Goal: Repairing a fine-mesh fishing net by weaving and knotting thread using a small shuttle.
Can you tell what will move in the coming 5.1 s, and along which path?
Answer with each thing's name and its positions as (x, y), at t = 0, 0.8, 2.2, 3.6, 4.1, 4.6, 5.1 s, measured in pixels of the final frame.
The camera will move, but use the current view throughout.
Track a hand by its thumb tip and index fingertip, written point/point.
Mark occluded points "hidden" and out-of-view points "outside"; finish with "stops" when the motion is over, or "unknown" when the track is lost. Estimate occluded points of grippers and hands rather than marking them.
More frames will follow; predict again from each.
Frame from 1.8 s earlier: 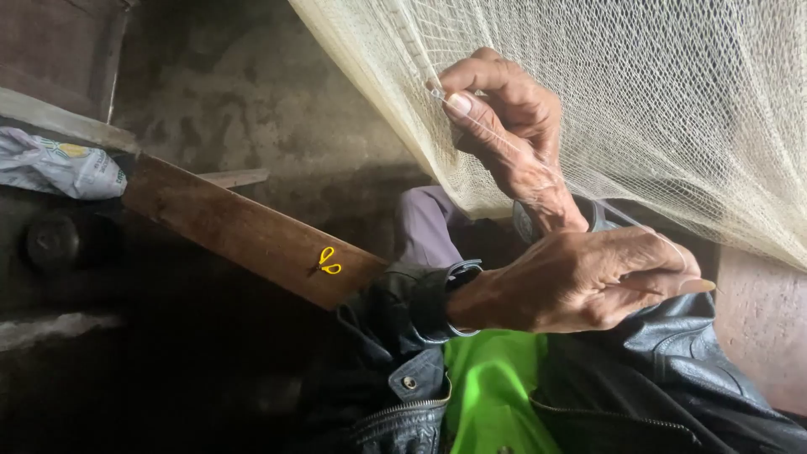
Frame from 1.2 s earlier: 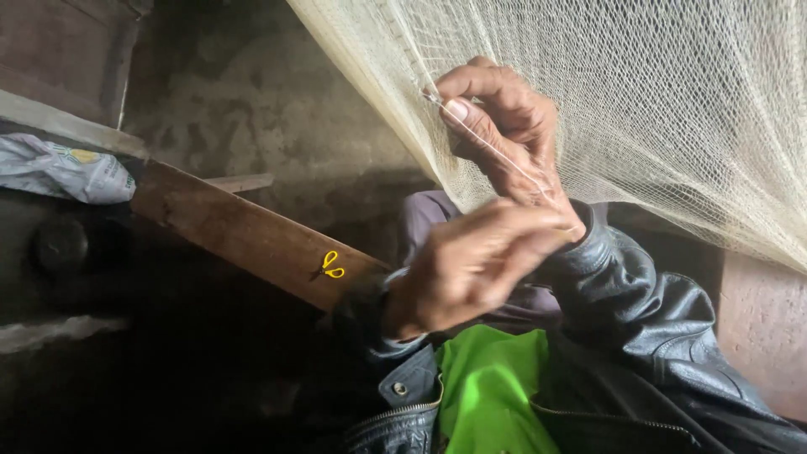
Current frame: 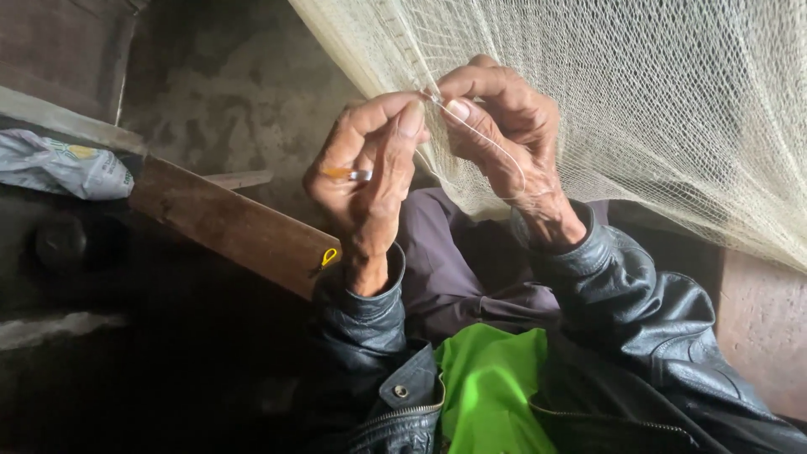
small amber netting shuttle: (358, 174) (357, 162) (372, 155) (377, 157) (350, 198) (373, 160) (366, 155)
left hand: (414, 123)/(408, 108) (422, 109)/(420, 104) (436, 104)/(430, 97) (446, 114)/(439, 98) (407, 138)/(405, 123) (438, 105)/(433, 81) (427, 106)/(425, 91)
right hand: (507, 177)/(442, 93) (488, 154)/(441, 90) (451, 108)/(449, 94) (464, 87)/(460, 92) (469, 81)/(461, 92) (465, 86)/(461, 95) (459, 92)/(449, 96)

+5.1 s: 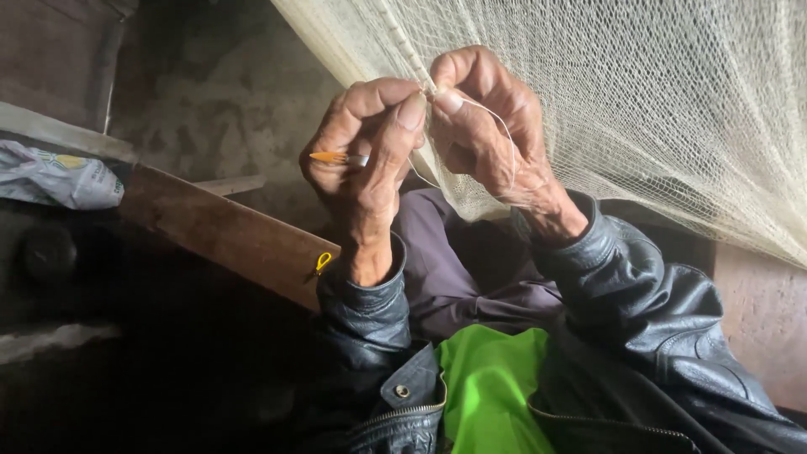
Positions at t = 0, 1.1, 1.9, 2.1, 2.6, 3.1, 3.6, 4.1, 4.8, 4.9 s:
white fine-mesh fishing net: (593, 101) (570, 104) (557, 108) (558, 106) (558, 103) (556, 102) (605, 82) (650, 60) (649, 73) (643, 77)
small amber netting shuttle: (353, 160) (354, 162) (346, 168) (345, 166) (342, 165) (344, 156) (339, 117) (374, 98) (400, 94) (416, 82)
left hand: (413, 110)/(410, 95) (405, 118)/(403, 109) (393, 118)/(389, 114) (388, 115)/(393, 117) (388, 123)/(383, 113) (385, 108)/(383, 103) (395, 107)/(352, 96) (428, 60)/(424, 44) (437, 27)/outside (460, 26)/outside
right hand: (444, 95)/(434, 99) (438, 95)/(431, 101) (480, 105)/(431, 108) (428, 113)/(428, 126) (440, 99)/(428, 107) (462, 81)/(444, 94) (479, 75)/(464, 85) (515, 72)/(497, 80) (508, 84)/(497, 94) (506, 88)/(495, 100)

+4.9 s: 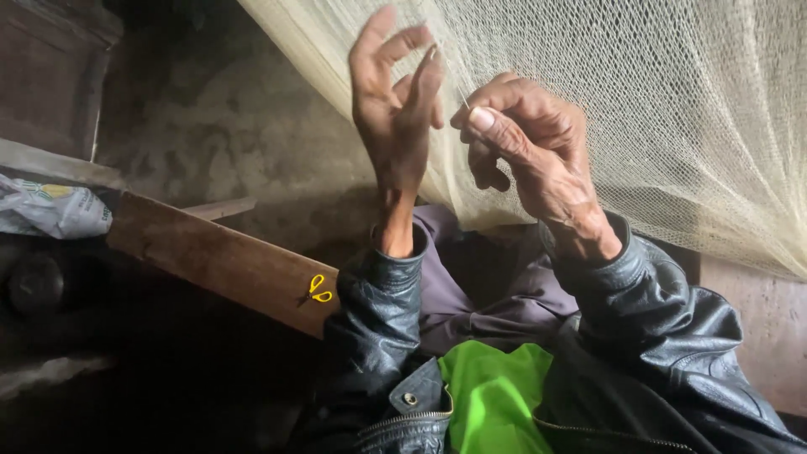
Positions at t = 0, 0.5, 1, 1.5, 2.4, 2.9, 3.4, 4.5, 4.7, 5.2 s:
white fine-mesh fishing net: (593, 111) (614, 96) (614, 96) (614, 96) (549, 72) (532, 101) (458, 139) (426, 152) (434, 151) (466, 137)
small amber netting shuttle: (396, 108) (383, 99) (348, 107) (361, 60) (346, 146) (355, 184) (293, 253) (279, 268) stops
left hand: (434, 57)/(388, 15) (408, 50)/(389, 28) (343, 44)/(310, 36) outside (360, 101)/(355, 94) (396, 151)/(397, 145) (300, 211)/(303, 208) (293, 229)/(295, 233) (294, 228)/(295, 229) (298, 229)/(303, 228)
right hand: (477, 116)/(469, 126) (482, 110)/(480, 112) (528, 71)/(511, 65) (534, 11)/outside (469, 13)/(470, 13) (429, 215)/(429, 210) (419, 205)/(415, 193) (389, 150)/(392, 150) (394, 142)/(396, 137) (434, 131)/(423, 128)

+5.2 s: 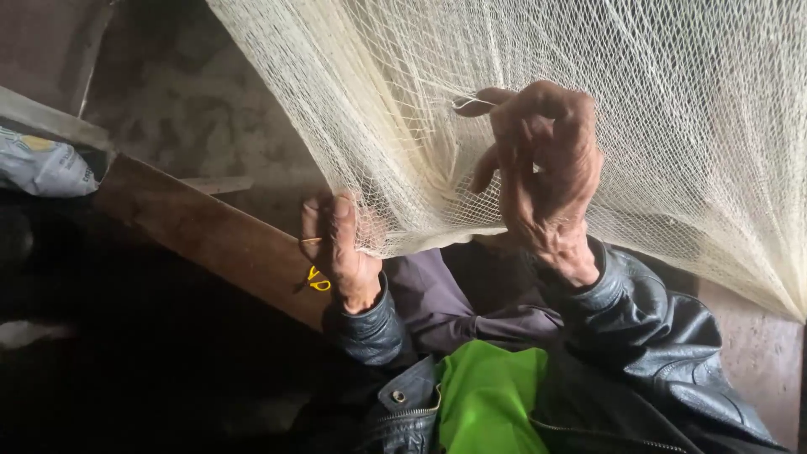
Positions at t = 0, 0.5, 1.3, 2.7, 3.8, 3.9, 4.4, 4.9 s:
white fine-mesh fishing net: (599, 116) (549, 72) (535, 120) (533, 129) stops
small amber netting shuttle: (320, 240) (318, 240) (299, 252) (304, 243) (290, 252) (292, 252) (285, 253) (259, 257)
left hand: (341, 204)/(345, 204) (338, 207)/(341, 201) (319, 217)/(327, 218) (321, 209)/(328, 208) (318, 215)/(321, 225) (316, 219)/(320, 224) (308, 217)/(311, 225) (270, 224)/(271, 228)
right hand: (514, 118)/(518, 111) (514, 123)/(537, 103) (449, 146)/(459, 144) (453, 177)/(452, 148) (471, 205)/(465, 194) (474, 205)/(470, 190) (474, 207)/(469, 190) (483, 240)/(476, 231)

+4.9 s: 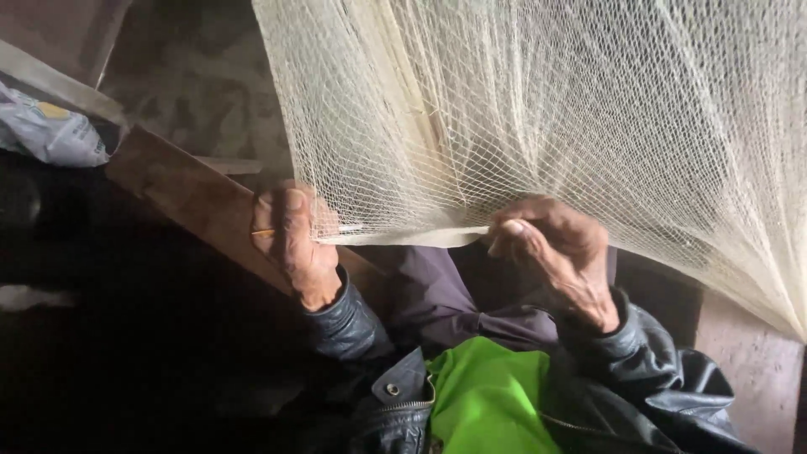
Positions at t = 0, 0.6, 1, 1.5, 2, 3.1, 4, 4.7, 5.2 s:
white fine-mesh fishing net: (555, 126) (551, 129) (547, 125) (540, 115) (550, 120) (586, 112) (591, 118) (620, 118) (624, 117)
small amber netting shuttle: (280, 231) (280, 244) (274, 242) (283, 236) (293, 236) (310, 231) (311, 215) (360, 183) (399, 157)
left hand: (293, 199)/(293, 204) (294, 215)/(306, 217) (297, 211)/(302, 217) (312, 209)/(314, 217) (325, 212)/(325, 218) (343, 205)/(340, 217) (344, 186)/(344, 181) (337, 207)/(379, 208) (410, 159)/(432, 169)
right hand: (501, 231)/(494, 222) (425, 188)/(450, 168) (450, 206)/(455, 201) (544, 195)/(527, 217) (491, 183)/(526, 154) (535, 153)/(502, 131) (500, 154)/(507, 155) (530, 148)/(532, 148) (540, 143)/(536, 147)

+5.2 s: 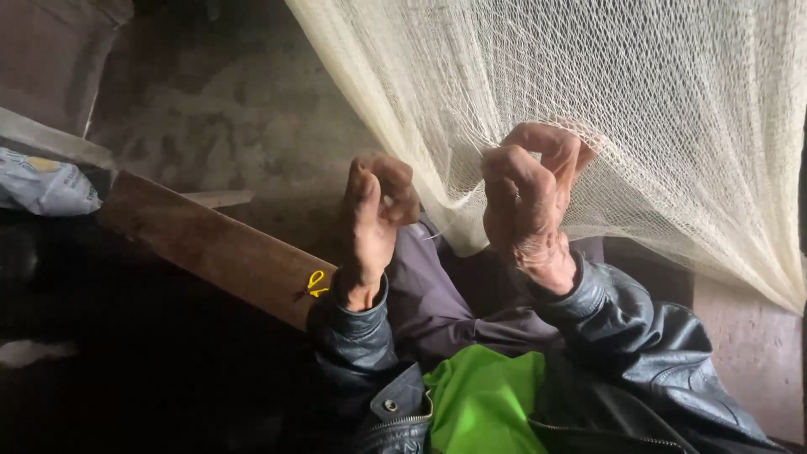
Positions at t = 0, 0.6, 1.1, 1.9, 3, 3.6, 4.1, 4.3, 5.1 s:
white fine-mesh fishing net: (574, 116) (576, 105) (588, 109) (591, 112) (612, 113) (619, 115) (628, 114) (622, 113) (615, 111)
small amber netting shuttle: (363, 177) (391, 167) (388, 176) (429, 142) (446, 123) (451, 126) (446, 121) (447, 117) (448, 110)
left hand: (373, 178)/(398, 183) (378, 211)/(393, 154) (398, 181)/(414, 151) (448, 142)/(438, 118) (464, 128)/(459, 107) (458, 126)/(463, 109) (461, 121)/(451, 101) (452, 122)/(427, 88) (438, 113)/(452, 80)
right hand: (499, 148)/(494, 153) (511, 134)/(503, 136) (482, 151)/(475, 160) (520, 158)/(507, 185) (520, 150)/(526, 145) (542, 140)/(549, 119) (532, 145)/(529, 119) (528, 140)/(543, 115) (528, 142)/(555, 115)

